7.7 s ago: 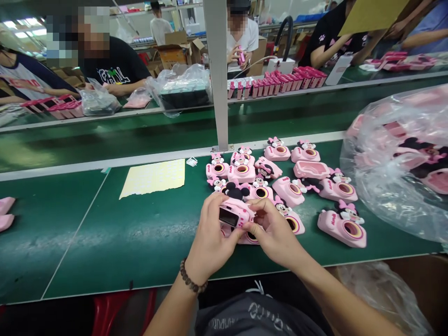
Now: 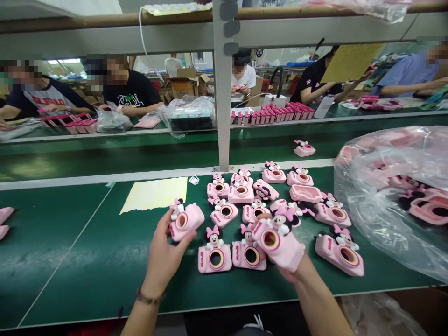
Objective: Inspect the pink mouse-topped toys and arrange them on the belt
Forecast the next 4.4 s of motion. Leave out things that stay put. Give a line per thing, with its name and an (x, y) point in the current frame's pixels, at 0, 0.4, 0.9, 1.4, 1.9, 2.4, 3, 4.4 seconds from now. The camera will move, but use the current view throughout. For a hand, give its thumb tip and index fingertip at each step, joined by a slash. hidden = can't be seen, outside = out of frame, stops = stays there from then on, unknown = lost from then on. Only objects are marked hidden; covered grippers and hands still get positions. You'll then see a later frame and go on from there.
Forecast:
pink mouse-topped camera case: (186, 221) (196, 219) (200, 222) (182, 254) (177, 266) (180, 266) (181, 263) (221, 246)
pink toy camera with screen: hidden (149, 234) (149, 234) (149, 234) (149, 234) (154, 238) (160, 230) (245, 242)
pink mouse-topped camera case: (279, 243) (294, 187) (285, 186) stops
left hand: (193, 233)/(175, 212) (195, 228)/(188, 209) (201, 232)/(189, 212) (191, 255)/(182, 234) (184, 275)/(165, 254) (183, 275)/(169, 252) (187, 275)/(170, 251) (231, 254)/(228, 225)
right hand: (267, 235)/(264, 218) (319, 188)/(313, 174) (290, 207)/(282, 206) (234, 234)/(228, 234) (151, 262)/(108, 241) (127, 273)/(144, 240) (147, 236)/(155, 235) (243, 232)/(254, 242)

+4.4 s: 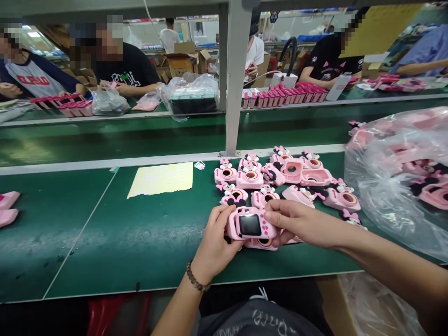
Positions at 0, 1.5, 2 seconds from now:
pink mouse-topped camera case: (232, 227) (264, 216) (268, 205)
pink toy camera with screen: (252, 224) (245, 226) (247, 214)
left hand: (241, 235)/(239, 208) (270, 243)/(246, 208) (270, 232)/(255, 197)
right hand: (259, 214)/(267, 224) (270, 235)/(276, 225) (275, 219)/(280, 209)

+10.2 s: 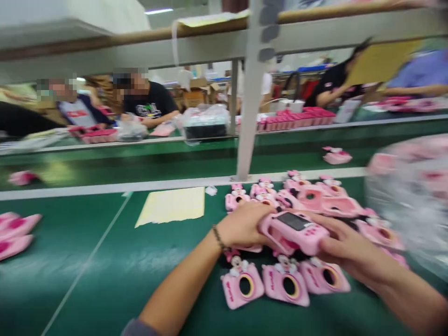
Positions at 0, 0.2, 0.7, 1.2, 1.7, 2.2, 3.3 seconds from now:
pink toy camera with screen: (297, 230) (296, 232) (305, 239) (301, 240) (299, 230) (289, 221) (277, 210)
pink mouse-topped camera case: (272, 233) (270, 224) (276, 227) (278, 215) (318, 212) (307, 210) (287, 196)
left hand: (287, 256)/(282, 221) (288, 251)/(285, 214) (294, 259)/(295, 217) (289, 253)/(294, 207) (318, 282)/(300, 198) (307, 252)/(288, 195) (281, 230)/(278, 189)
right hand: (310, 239)/(285, 217) (324, 254)/(287, 215) (335, 269)/(294, 230) (329, 275)/(305, 229) (330, 244)/(320, 215) (309, 232)/(321, 227) (296, 212)/(298, 200)

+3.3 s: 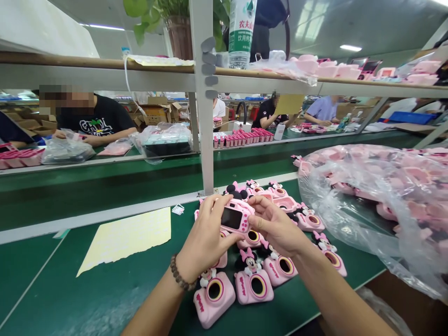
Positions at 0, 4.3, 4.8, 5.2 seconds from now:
pink mouse-topped camera case: (240, 204) (265, 177) stops

